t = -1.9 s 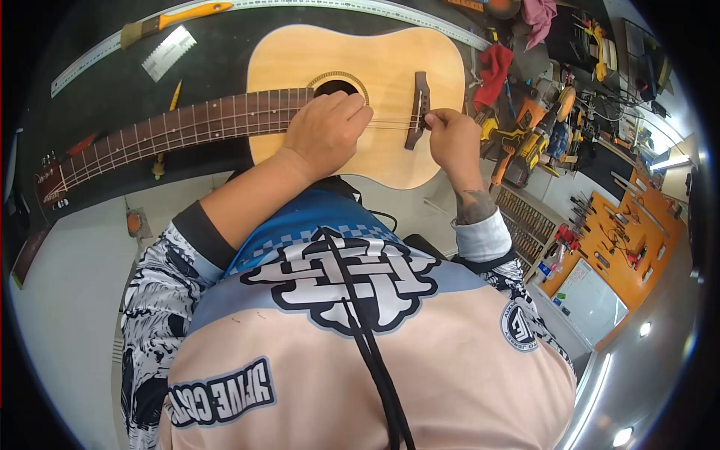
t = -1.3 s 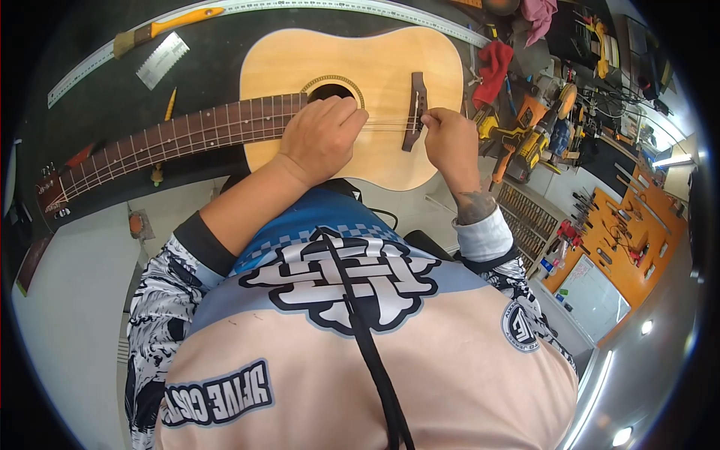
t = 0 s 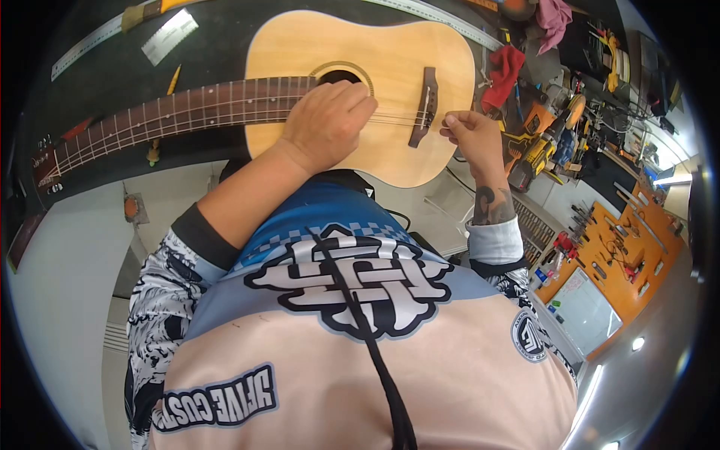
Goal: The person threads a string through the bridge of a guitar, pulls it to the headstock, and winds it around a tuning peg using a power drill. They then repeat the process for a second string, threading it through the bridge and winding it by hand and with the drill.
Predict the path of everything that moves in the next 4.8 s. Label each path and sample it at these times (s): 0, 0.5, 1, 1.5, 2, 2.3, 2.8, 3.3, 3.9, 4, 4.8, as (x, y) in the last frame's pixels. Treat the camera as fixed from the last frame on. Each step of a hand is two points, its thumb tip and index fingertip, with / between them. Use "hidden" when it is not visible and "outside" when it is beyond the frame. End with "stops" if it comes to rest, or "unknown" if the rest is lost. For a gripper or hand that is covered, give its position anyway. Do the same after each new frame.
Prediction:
metal guitar string: (394, 112) (397, 115) (393, 118) (393, 123) (398, 124) (394, 121) (126, 155) (29, 208) (31, 172) (33, 168) hidden
left hand: (358, 114)/(370, 109) (353, 108)/(366, 104) (346, 106)/(357, 104) (350, 109)/(362, 108) (351, 110)/(360, 109) (341, 111)/(353, 105) (201, 200)/(193, 192) (47, 203)/(41, 199) (46, 187)/(43, 179) (44, 187)/(43, 178) (41, 183)/(42, 165)
right hand: (445, 119)/(443, 118) (438, 117)/(436, 113) (420, 108)/(422, 113) (422, 106)/(424, 114) (420, 106)/(426, 115) (455, 103)/(452, 110) (415, 111)/(420, 115) (343, 157)/(359, 163) (478, 203)/(479, 202) (477, 198)/(477, 197) (504, 155)/(503, 165)

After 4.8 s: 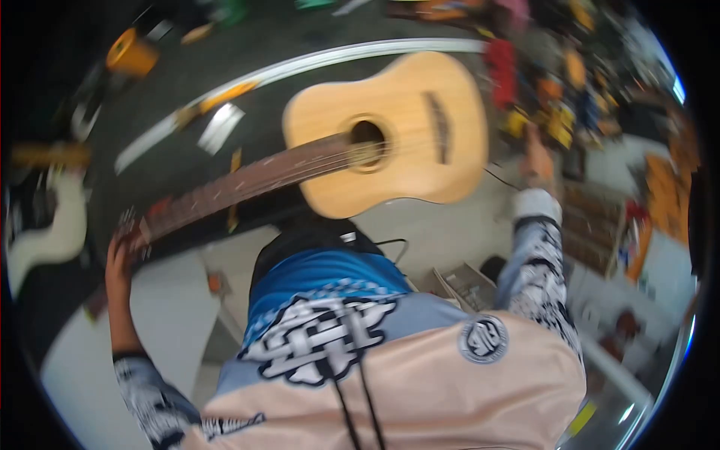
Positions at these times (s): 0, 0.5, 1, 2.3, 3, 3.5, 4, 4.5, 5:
yellow and black cordless drill: (555, 123) (559, 124) (526, 315) (167, 332) (161, 333) (161, 327) stops
right hand: (529, 123)/(536, 135) (546, 122)/(545, 121) (485, 296)/(486, 282) (180, 318)/(176, 310) (178, 316)/(172, 308) (177, 310)/(173, 303) stops

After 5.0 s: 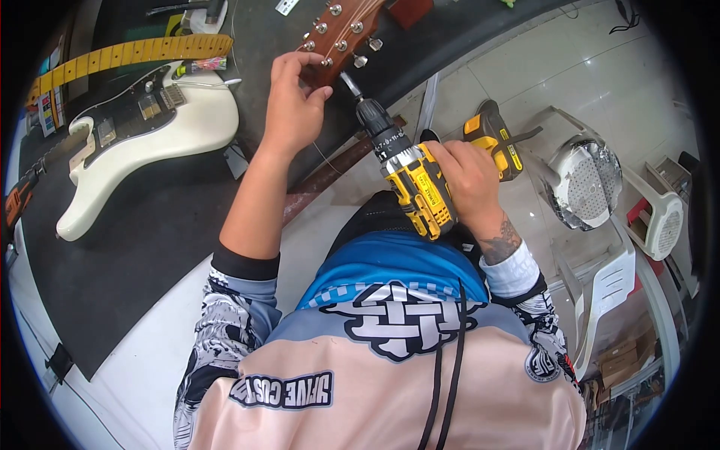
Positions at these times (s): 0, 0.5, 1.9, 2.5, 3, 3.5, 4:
yellow and black cordless drill: (417, 187) (445, 144) (664, 284) hidden hidden hidden hidden
metal guitar string: (321, 153) (324, 142) (274, 75) hidden hidden hidden hidden
left hand: (325, 91)/(321, 59) (324, 75)/(317, 63) outside outside outside unknown
right hand: (436, 165)/(431, 144) (433, 164)/(430, 144) (610, 246)/(628, 229) unknown

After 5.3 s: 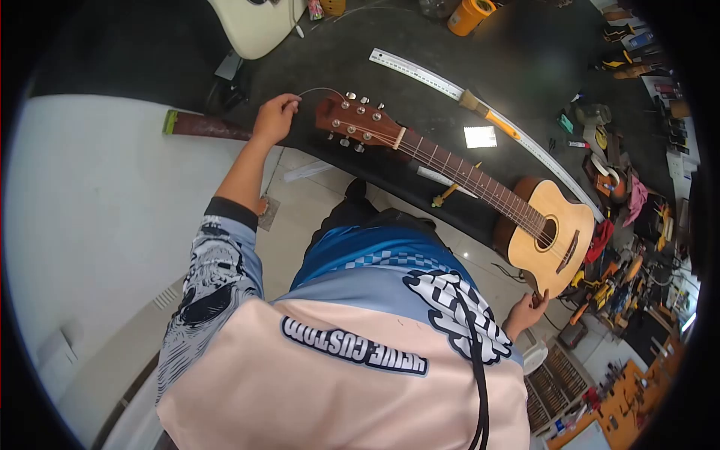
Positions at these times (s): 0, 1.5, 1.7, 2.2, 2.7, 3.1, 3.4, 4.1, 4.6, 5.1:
metal guitar string: (318, 89) (293, 83) (288, 84) (363, 124) (446, 180) (500, 224) (531, 248) (569, 259) (568, 254) (569, 251)
left hand: (296, 104)/(297, 99) (243, 103)/(247, 100) (238, 102)/(243, 97) outside (612, 211)/(647, 249) (480, 223)/(495, 209) (512, 237)/(519, 233) (569, 260)/(569, 258) (570, 256)/(569, 253) (569, 253)/(567, 250)
right hand: (530, 296)/(547, 289) (351, 103)/(357, 98) (358, 92)/(364, 86) (358, 70)/(348, 47) (592, 240)/(594, 223) (573, 295)/(569, 282) (575, 291)/(569, 282) (570, 257)/(566, 259) (569, 250)/(565, 254) (592, 226)/(587, 225)

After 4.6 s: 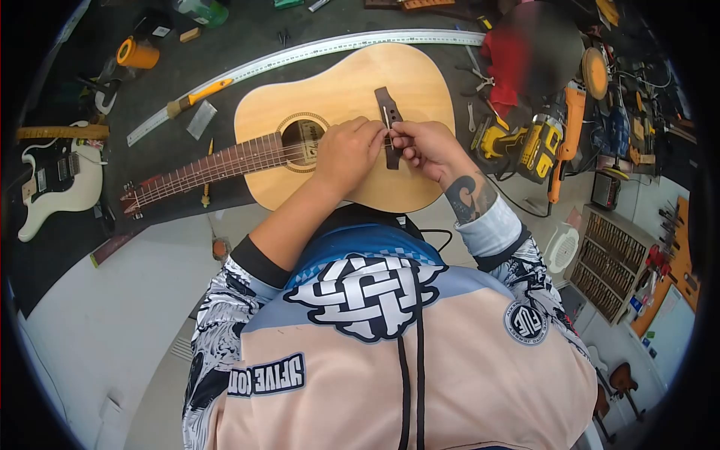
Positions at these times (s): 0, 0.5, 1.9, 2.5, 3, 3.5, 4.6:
metal guitar string: (388, 132) (383, 128) (384, 127) (383, 126) (380, 124) stops
small black bridge pin: hidden hidden (402, 119) (389, 126) (390, 125) (386, 119) (394, 123)
left hand: (383, 136)/(380, 132) (382, 132)/(379, 130) (378, 131)/(377, 128) (377, 130)/(377, 126) (373, 127)/(373, 125) (367, 131)/(373, 127) (368, 131)/(372, 128)
right hand: (396, 123)/(392, 134) (396, 61)/(397, 67) (410, 114)/(412, 110) (396, 124)/(395, 122) (399, 123)/(398, 123) (399, 122)/(395, 121) (400, 123)/(405, 121)

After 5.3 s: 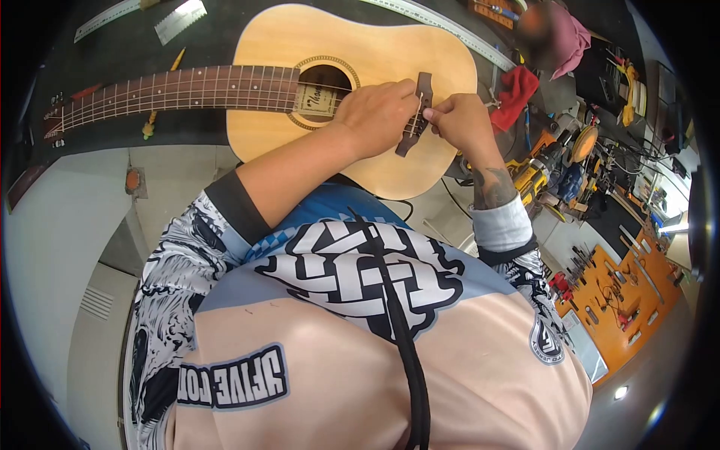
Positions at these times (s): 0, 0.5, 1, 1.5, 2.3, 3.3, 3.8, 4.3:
metal guitar string: (419, 107) (328, 86) (290, 77) (87, 134) (56, 117) (61, 112) (51, 112) (51, 109)
left hand: (402, 113)/(406, 111) (405, 112)/(406, 111) (383, 105)/(380, 105) (149, 150)/(138, 128) (45, 124)/(45, 116) stops
right hand: (424, 114)/(436, 120) (437, 121)/(441, 121) (448, 118)/(448, 116) (372, 94)/(380, 98) (98, 164)/(107, 153) (69, 112)/(78, 94) (47, 117)/(64, 91) (48, 110)/(60, 96)

